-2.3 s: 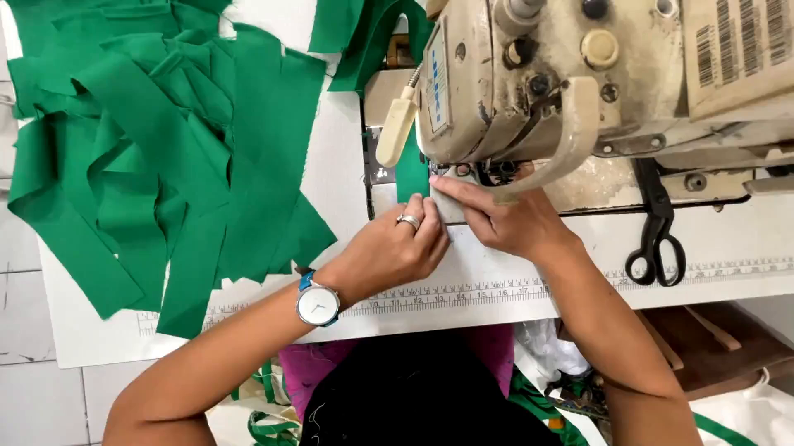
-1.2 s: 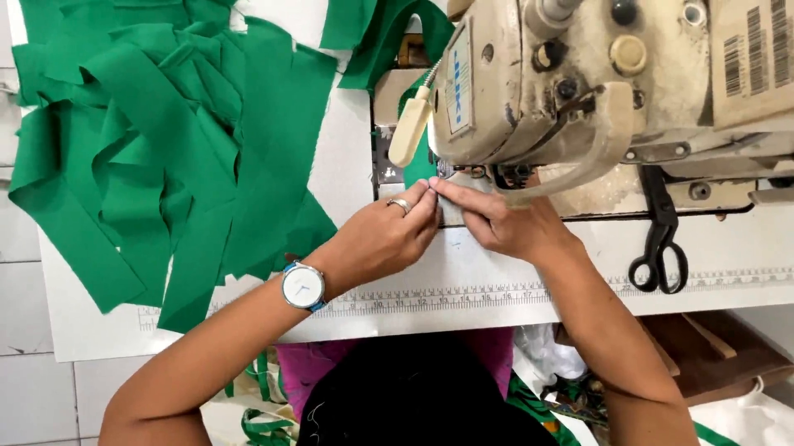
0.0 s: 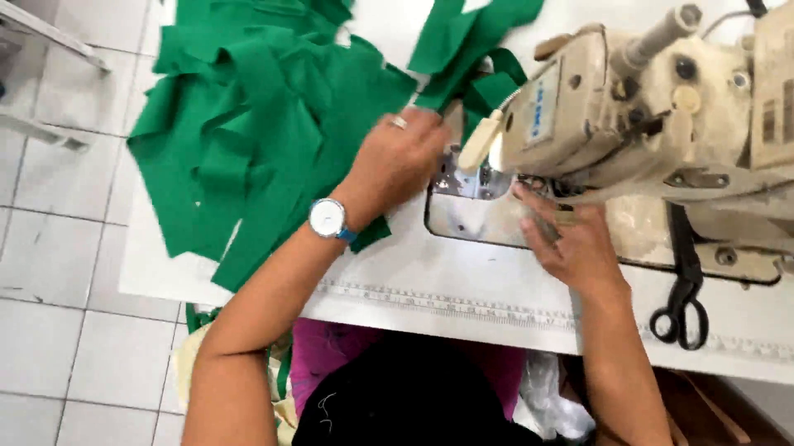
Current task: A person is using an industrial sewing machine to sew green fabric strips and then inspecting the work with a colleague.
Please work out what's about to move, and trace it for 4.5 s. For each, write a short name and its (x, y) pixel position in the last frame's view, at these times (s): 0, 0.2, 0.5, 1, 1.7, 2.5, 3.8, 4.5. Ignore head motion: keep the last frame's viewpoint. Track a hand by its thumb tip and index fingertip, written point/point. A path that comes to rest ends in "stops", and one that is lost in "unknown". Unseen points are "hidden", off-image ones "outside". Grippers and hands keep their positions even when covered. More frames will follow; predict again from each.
green fabric strip: (378, 105) (378, 105) (378, 127) (362, 177) (494, 324) (479, 300) (463, 275) (469, 267)
left hand: (431, 143)/(446, 134) (364, 81)/(381, 77) (385, 71)/(395, 73) (357, 124)/(379, 126) (463, 286)/(480, 259) (460, 257)/(466, 252) (469, 232)/(484, 221) (469, 218)/(483, 207)
right hand: (521, 219)/(509, 193) (536, 214)/(530, 184) (544, 211)/(552, 206) (473, 275)/(458, 258) (495, 299)/(493, 288) (491, 288)/(482, 276) (506, 231)/(476, 218) (526, 223)/(499, 201)

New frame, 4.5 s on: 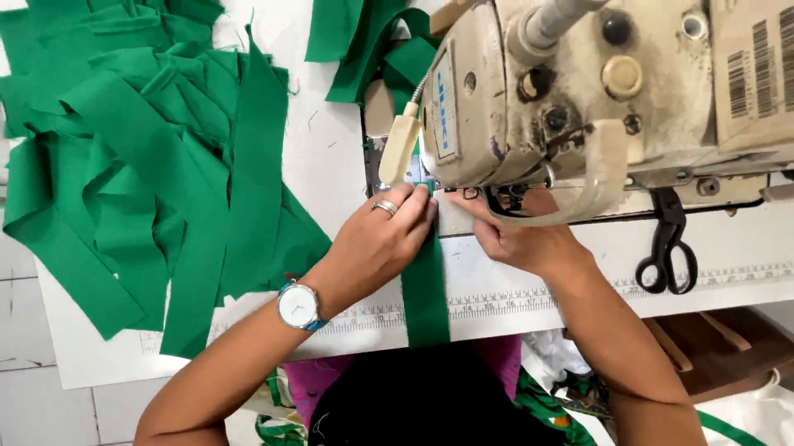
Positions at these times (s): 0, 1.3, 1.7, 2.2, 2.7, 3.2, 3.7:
green fabric strip: (365, 47) (365, 47) (365, 47) (365, 47) outside outside outside
left hand: (422, 215)/(434, 200) (407, 181)/(415, 195) (443, 210)/(443, 205) (433, 235)/(436, 225) (431, 237)/(436, 222) (435, 236)/(439, 224) (436, 244)/(440, 230)
right hand: (484, 210)/(449, 192) (757, 198)/(763, 179) (682, 208)/(685, 198) outside outside outside outside

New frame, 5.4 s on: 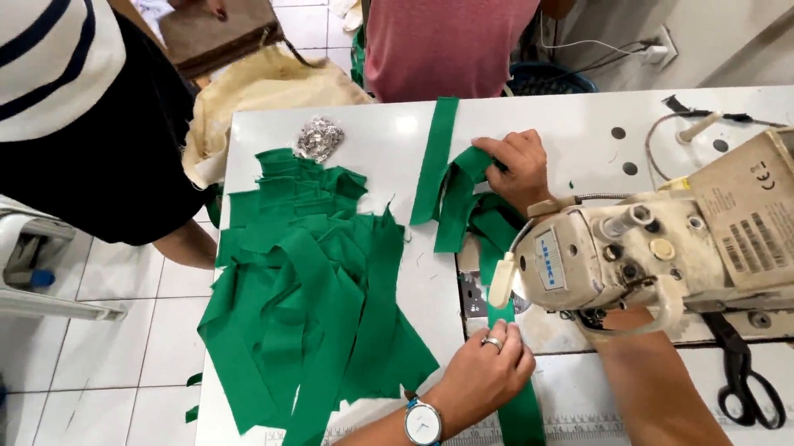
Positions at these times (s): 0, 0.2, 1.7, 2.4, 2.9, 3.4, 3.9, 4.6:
green fabric strip: (517, 396) (516, 389) hidden (495, 363) (498, 340) (492, 322) (487, 302) (485, 290)
right hand: (499, 155)/(477, 141) (490, 167)/(481, 150) (497, 141)/(511, 101) (544, 292)/(545, 278) (537, 319)/(503, 316) (538, 323)/(503, 316) (534, 320)/(502, 311) (530, 316)/(500, 307)

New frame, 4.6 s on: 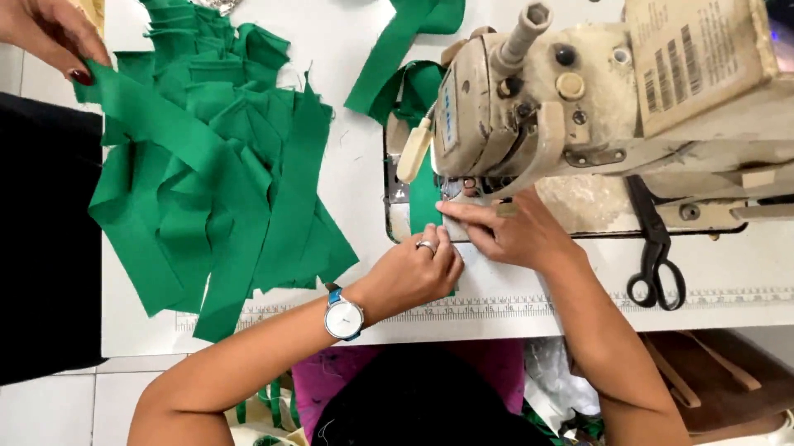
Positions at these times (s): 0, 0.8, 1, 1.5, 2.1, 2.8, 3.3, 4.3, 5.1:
green fabric strip: (424, 192) (417, 130) (416, 124) (410, 103) (412, 67) (405, 64) stops
left hand: (448, 252)/(452, 244) (436, 235)/(445, 229) (434, 233)/(444, 227) (434, 226)/(440, 207) (422, 205)/(431, 178) (421, 195)/(432, 166) (422, 196)/(429, 169) stops
right hand: (471, 221)/(440, 211) (472, 223)/(443, 205) (475, 221)/(446, 202) (480, 215)/(453, 194) (480, 211)/(456, 191) (483, 206)/(469, 182) (480, 207)/(466, 182) (478, 204)/(469, 177) (479, 208)/(465, 185)

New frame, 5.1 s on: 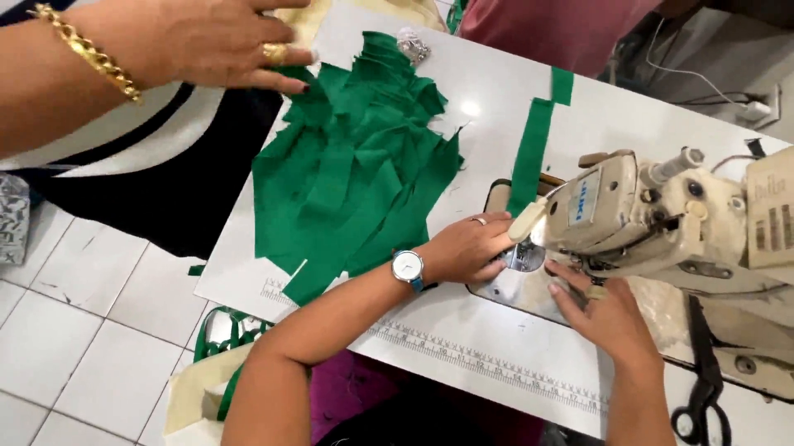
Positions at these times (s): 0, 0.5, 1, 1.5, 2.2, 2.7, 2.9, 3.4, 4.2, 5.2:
left hand: (506, 261)/(518, 241) (508, 263)/(507, 250) stops
right hand: (556, 289)/(546, 266) (558, 283)/(552, 262) (558, 271)/(556, 252) (560, 274)/(554, 253) (557, 271)/(554, 251) (557, 275)/(553, 256) (558, 274)/(552, 256) (559, 276)/(552, 258) (558, 275)/(552, 258) (556, 284)/(550, 264)

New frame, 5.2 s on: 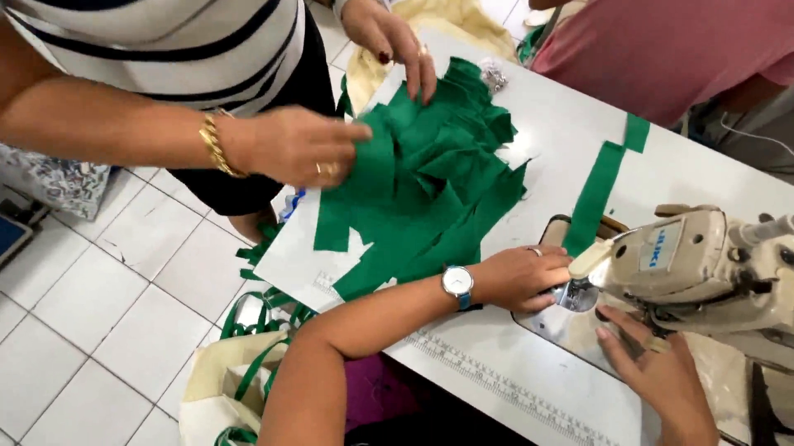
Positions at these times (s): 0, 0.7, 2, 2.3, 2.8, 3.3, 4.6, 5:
left hand: (554, 299)/(554, 286) (554, 299)/(554, 284) (553, 301)/(555, 285) (553, 301)/(556, 286) (555, 300)/(567, 281) (554, 301)/(568, 278) (551, 299)/(549, 283) (552, 299)/(550, 283)
right hand: (604, 332)/(599, 311) (604, 333)/(599, 311) (604, 334)/(597, 310) (603, 334)/(595, 310) (610, 337)/(606, 306) (610, 335)/(612, 310) (614, 334)/(639, 310) (614, 333)/(636, 317)

